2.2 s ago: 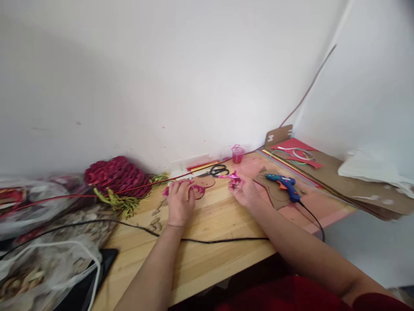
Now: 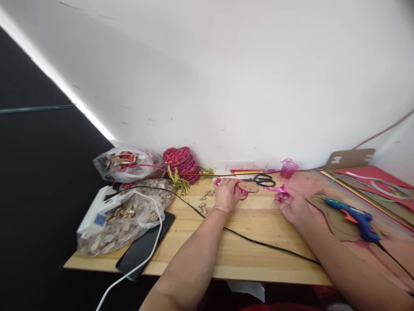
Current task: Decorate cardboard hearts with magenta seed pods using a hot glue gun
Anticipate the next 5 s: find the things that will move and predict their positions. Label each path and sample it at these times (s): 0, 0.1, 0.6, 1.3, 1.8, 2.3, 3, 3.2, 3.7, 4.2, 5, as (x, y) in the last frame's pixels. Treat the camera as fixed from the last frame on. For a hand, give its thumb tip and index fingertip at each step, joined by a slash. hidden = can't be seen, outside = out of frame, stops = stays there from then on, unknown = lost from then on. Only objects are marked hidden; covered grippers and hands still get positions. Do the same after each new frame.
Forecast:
small pink-stained brush: (277, 189) (277, 189) (306, 161) (296, 164) stops
cardboard piece with heart outline: hidden hidden hidden hidden hidden hidden (374, 162) (382, 162) (386, 164) (390, 152) (259, 182)
left hand: (234, 185)/(238, 182) (235, 186)/(239, 183) (236, 186)/(237, 184) (236, 185)/(235, 183) (236, 186)/(237, 183) (236, 186)/(238, 184) (237, 186)/(235, 183) (236, 186)/(235, 184) (237, 187)/(237, 185) (239, 186)/(237, 186) (243, 181)/(255, 180)

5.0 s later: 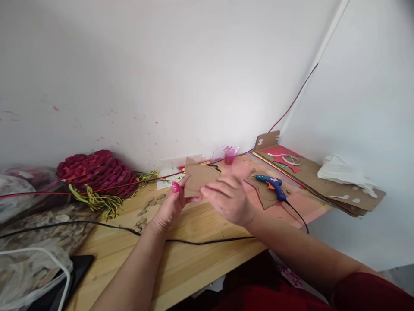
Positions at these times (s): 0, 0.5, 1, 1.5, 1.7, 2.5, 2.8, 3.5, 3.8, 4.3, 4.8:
cardboard piece with heart outline: (200, 178) (193, 175) (160, 174) (157, 175) (157, 175) (166, 176) (166, 175) (184, 175) (185, 169) (194, 172) (190, 177)
black-handled scissors: (215, 167) (215, 167) (215, 167) (204, 172) (209, 170) (204, 183) (206, 183) (215, 173) (219, 169) stops
left hand: (181, 182)/(198, 176) (191, 185)/(189, 173) (164, 175)/(157, 172) (160, 176)/(154, 173) (160, 176)/(154, 173) (168, 178)/(160, 173) (167, 178)/(161, 173) (177, 175)/(176, 171) (176, 175)/(173, 177) (149, 169)/(162, 170) (180, 178)/(178, 175)
right hand: (209, 194)/(200, 194) (208, 172)/(211, 164) (209, 164)/(209, 167) (216, 174)/(209, 169) (219, 172)/(214, 168) (185, 188)/(192, 189) (189, 186)/(195, 189) (203, 178)/(204, 177) (208, 171)/(209, 175) stops

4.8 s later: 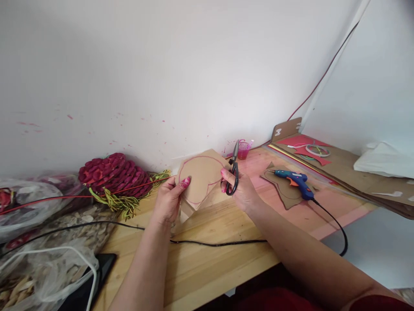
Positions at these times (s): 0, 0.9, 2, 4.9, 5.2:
cardboard piece with heart outline: (201, 177) (177, 168) (185, 163) (191, 167) (191, 167)
black-handled scissors: (234, 169) (217, 184) (246, 166) hidden (220, 188)
left hand: (191, 179)/(188, 176) (175, 172)/(166, 162) (182, 177)/(176, 178) (191, 177)/(173, 160) (191, 177)/(174, 161)
right hand: (220, 171)/(222, 176) (207, 183)/(213, 193) (229, 164)/(231, 169) unknown

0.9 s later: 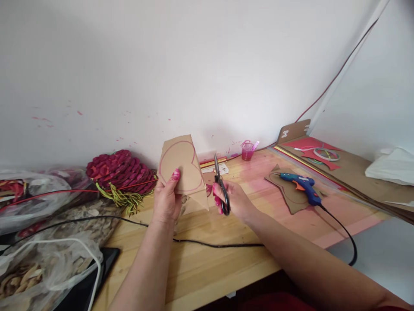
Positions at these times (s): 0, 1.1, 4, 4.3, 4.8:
cardboard piece with heart outline: (181, 167) (189, 162) (196, 166) stops
black-handled scissors: (221, 185) (251, 167) hidden (224, 188) (224, 188)
left hand: (179, 170)/(170, 161) (186, 176)/(180, 177) (194, 176)/(178, 159) stops
right hand: (211, 184)/(216, 194) (234, 165)/(236, 169) unknown

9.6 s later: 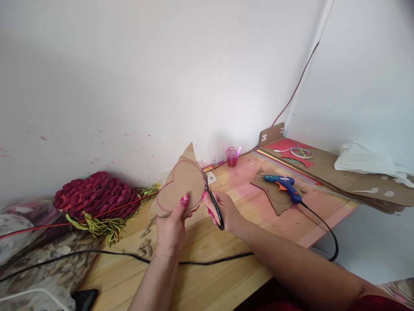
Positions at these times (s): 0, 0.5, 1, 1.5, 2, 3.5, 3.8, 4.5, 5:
cardboard piece with heart outline: (182, 187) (180, 186) (177, 186) (182, 187) (180, 189) (177, 190) (171, 195) (175, 193) (175, 193)
left hand: (189, 196)/(176, 187) (185, 196)/(173, 186) (183, 196)/(171, 185) (187, 198)/(178, 186) (184, 198)/(176, 187) (171, 195)/(168, 191) (180, 194)/(177, 189) (189, 195)/(180, 189) (188, 195)/(180, 191)
right hand: (202, 195)/(211, 210) (202, 197)/(213, 211) (199, 200)/(209, 211) (203, 193)/(211, 209) (202, 195)/(214, 209) (199, 197)/(211, 209) (195, 203)/(207, 214) (199, 199)/(207, 214) (199, 199)/(210, 213)

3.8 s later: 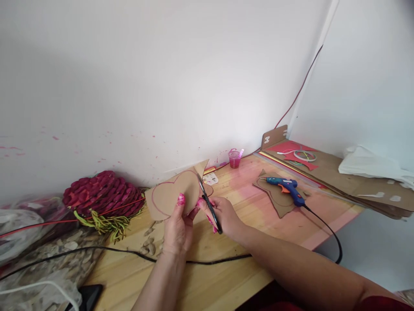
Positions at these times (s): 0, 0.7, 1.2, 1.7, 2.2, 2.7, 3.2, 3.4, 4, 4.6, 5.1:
cardboard piece with heart outline: (175, 195) (179, 193) (179, 193) (177, 192) (177, 192) (172, 192) (167, 190) (165, 189) (166, 190) (164, 191) (171, 194)
left hand: (183, 194)/(181, 189) (192, 196)/(184, 189) (191, 195)/(183, 191) (188, 194)/(181, 190) (188, 196)/(182, 188) (183, 196)/(173, 184) (171, 191)/(165, 186) (168, 190)/(162, 185) (169, 190)/(161, 183) (166, 192)/(160, 186) (174, 194)/(169, 187)
right hand: (198, 203)/(209, 215) (202, 199)/(210, 214) (202, 199)/(213, 213) (200, 202)/(212, 214) (202, 200)/(210, 215) (199, 201)/(213, 215) (197, 207)/(213, 218) (197, 208)/(211, 218) (197, 206)/(213, 218) (195, 214)/(213, 220) (197, 209)/(213, 220)

